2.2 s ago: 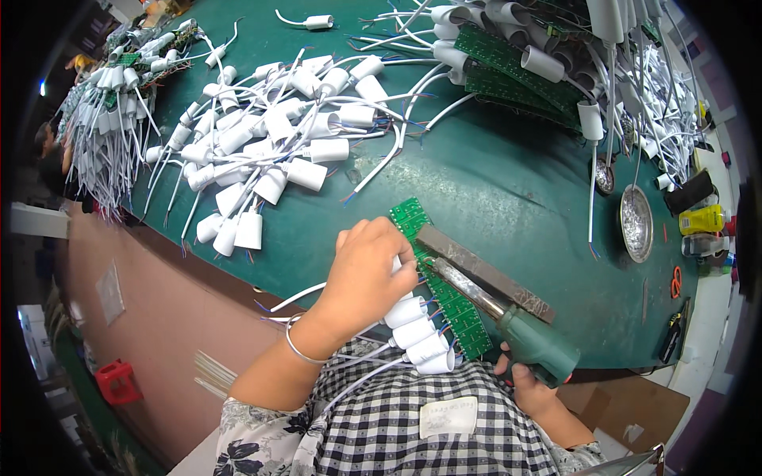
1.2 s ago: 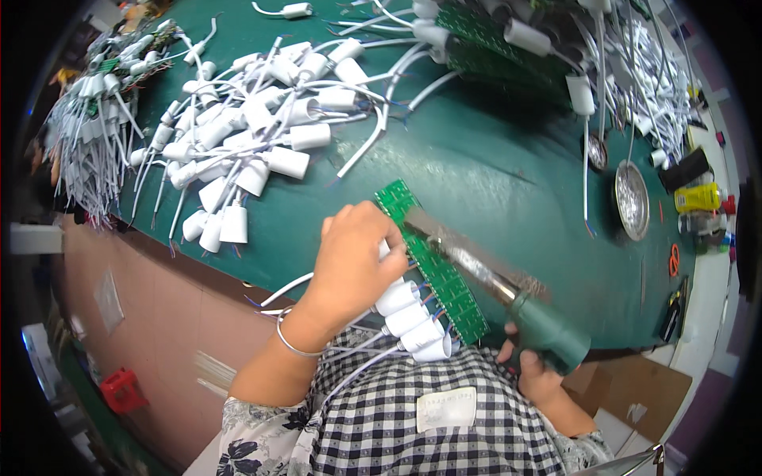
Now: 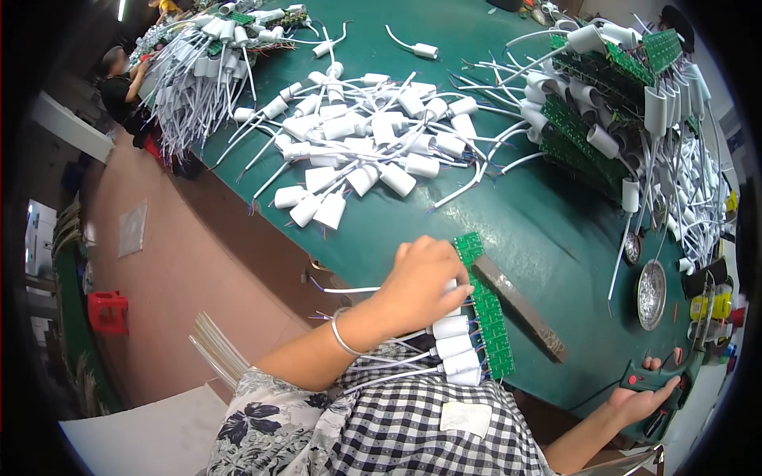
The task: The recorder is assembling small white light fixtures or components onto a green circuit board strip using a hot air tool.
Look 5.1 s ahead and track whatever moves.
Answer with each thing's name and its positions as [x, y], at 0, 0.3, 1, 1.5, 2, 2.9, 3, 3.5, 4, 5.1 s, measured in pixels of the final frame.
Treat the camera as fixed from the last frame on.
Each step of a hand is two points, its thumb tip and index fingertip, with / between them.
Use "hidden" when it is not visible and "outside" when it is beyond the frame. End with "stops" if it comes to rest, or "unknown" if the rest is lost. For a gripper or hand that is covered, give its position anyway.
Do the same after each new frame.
green soldering gun: [673, 378] [668, 376] [654, 385] [597, 357] [549, 366] [534, 361] [532, 360] [529, 360] [543, 359] [553, 357]
white lamp socket with cord: [398, 180] [398, 180] [437, 251] [439, 281] [433, 280] stops
left hand: [458, 283]/[455, 275] [361, 175]/[359, 166] [436, 257]/[456, 233] [446, 286]/[451, 270] [442, 279]/[444, 274] [443, 282]/[442, 277] stops
right hand: [677, 376]/[679, 353] [672, 377]/[673, 354] [656, 383]/[655, 353] [579, 389]/[582, 348] [529, 397]/[535, 357] [517, 385]/[517, 369] [513, 388]/[522, 360] [507, 386]/[517, 367] [521, 388]/[527, 356] [530, 386]/[541, 349]

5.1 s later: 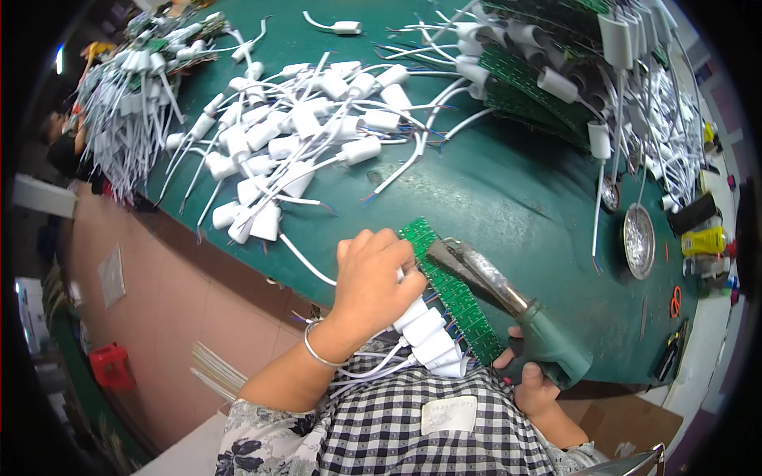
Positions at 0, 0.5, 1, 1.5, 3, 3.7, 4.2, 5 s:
green soldering gun: [543, 333] [558, 317] [559, 314] [565, 314] [540, 325] [521, 324] [543, 323] [523, 324]
white lamp socket with cord: [226, 215] [226, 215] [232, 207] [96, 161] [391, 252] stops
left hand: [413, 273]/[406, 273] [411, 260]/[403, 247] [229, 224]/[218, 199] [77, 179]/[92, 148] [397, 252]/[394, 246] [402, 257]/[396, 253] stops
right hand: [522, 369]/[529, 324] [544, 355]/[553, 315] [548, 350]/[551, 313] [553, 350]/[554, 315] [520, 367]/[523, 323] [506, 356]/[508, 328] [525, 353]/[523, 334] [507, 360]/[512, 327]

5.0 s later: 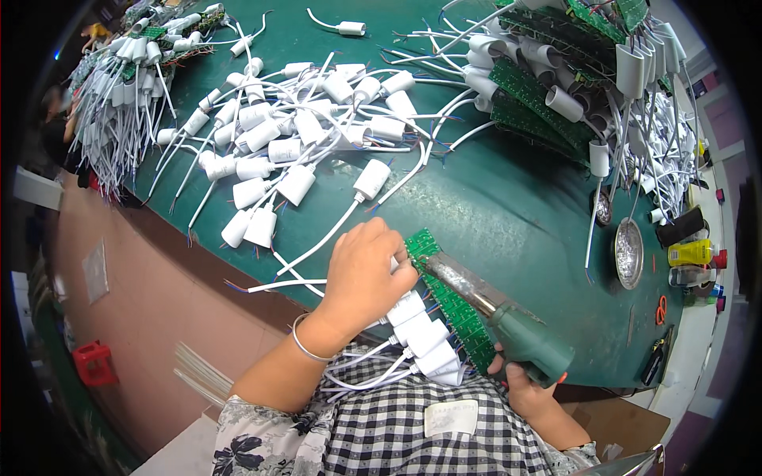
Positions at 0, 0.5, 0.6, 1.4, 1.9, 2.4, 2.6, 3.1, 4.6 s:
green soldering gun: [519, 331] [513, 330] [513, 330] [510, 332] [515, 329] [525, 334] [541, 328] [521, 331] [656, 361]
left hand: [404, 264]/[394, 262] [402, 264]/[395, 263] [402, 264]/[395, 263] [402, 266]/[394, 263] [403, 265]/[393, 264] [403, 266]/[395, 263] [402, 265]/[394, 262] [399, 262]/[392, 259] [384, 254]/[377, 253]
right hand: [504, 365]/[508, 334] [499, 360]/[501, 342] [501, 359]/[501, 342] [498, 363]/[503, 340] [497, 363]/[505, 338] [498, 368]/[504, 344] [517, 371]/[526, 324] [505, 367]/[511, 332] [651, 354]/[657, 341]

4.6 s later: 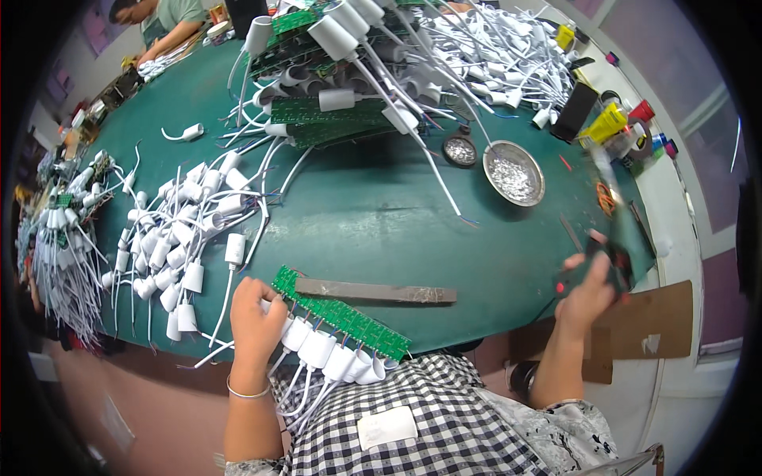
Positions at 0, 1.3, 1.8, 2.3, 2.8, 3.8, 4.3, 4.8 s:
green soldering gun: [605, 252] [451, 288] [403, 306] [401, 310] [388, 309] [380, 304] [382, 305] [413, 296]
white lamp socket with cord: [236, 249] [261, 290] [262, 295] [267, 294] [268, 295] [266, 296] [267, 296] [259, 299]
left hand: [274, 302]/[268, 303] [270, 292]/[260, 278] [270, 292]/[266, 287] [273, 291]/[270, 290] [276, 293]/[272, 292] [276, 294]/[269, 293] stops
right hand: [592, 250]/[593, 233] [442, 329]/[439, 285] [399, 339]/[395, 314] [398, 352]/[397, 322] [391, 342]/[387, 319] [381, 340]/[381, 324] [388, 340]/[381, 322] [406, 334]/[401, 288]

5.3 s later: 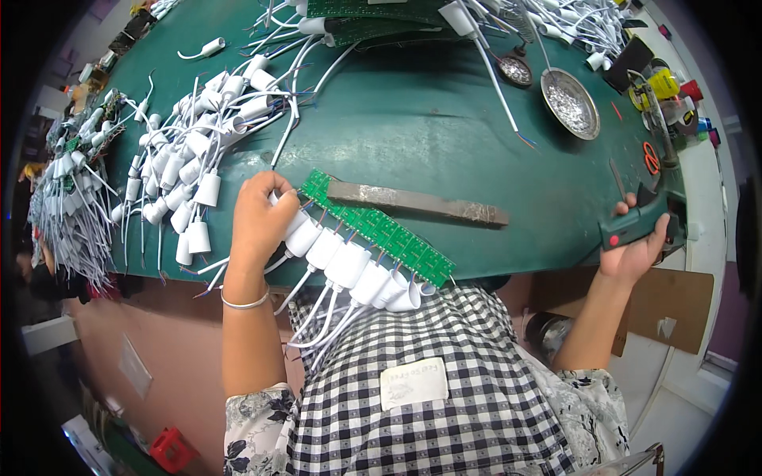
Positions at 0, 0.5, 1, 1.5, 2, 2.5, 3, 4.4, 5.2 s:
green soldering gun: [649, 208] [628, 166] [609, 165] [611, 128] [626, 177] [631, 184] [633, 187] [625, 176] hidden
metal bowl of solder scraps: [570, 104] [570, 104] [570, 104] [570, 104] [570, 104] [583, 121] [605, 146] stops
left hand: [288, 196]/[284, 197] [282, 193]/[278, 193] [281, 193]/[279, 192] [282, 192]/[279, 186] [538, 123]/[529, 83] [565, 128]/[551, 122] [515, 23]/[506, 22] [553, 109]/[541, 71] [332, 306]/[324, 255]
right hand: [664, 218]/[646, 189] [637, 177]/[619, 151] [622, 169]/[599, 152] [627, 131]/[601, 111] [631, 187]/[619, 161] [632, 200]/[618, 179] [633, 203]/[617, 179] [627, 176]/[610, 161] [609, 136]/[603, 146]

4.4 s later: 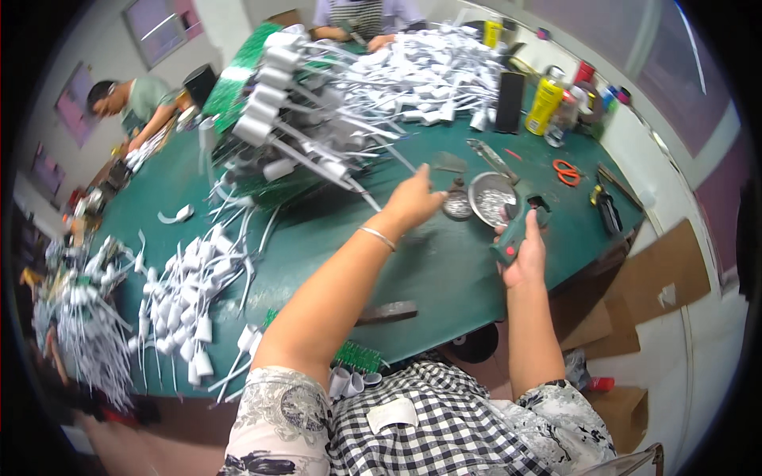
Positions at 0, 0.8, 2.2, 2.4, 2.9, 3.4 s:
green soldering gun: [524, 214] hidden hidden [502, 209] stops
left hand: [442, 194]/[425, 165] [296, 398]/[278, 363] [370, 425]/[363, 425] [379, 428]/[374, 422] [389, 426]/[387, 419] [390, 427]/[397, 408]
right hand: [532, 210]/[513, 207] [481, 196]/[486, 205] [366, 437]/[341, 426] [381, 434]/[360, 424] [380, 438]/[346, 431] [382, 440]/[337, 428]

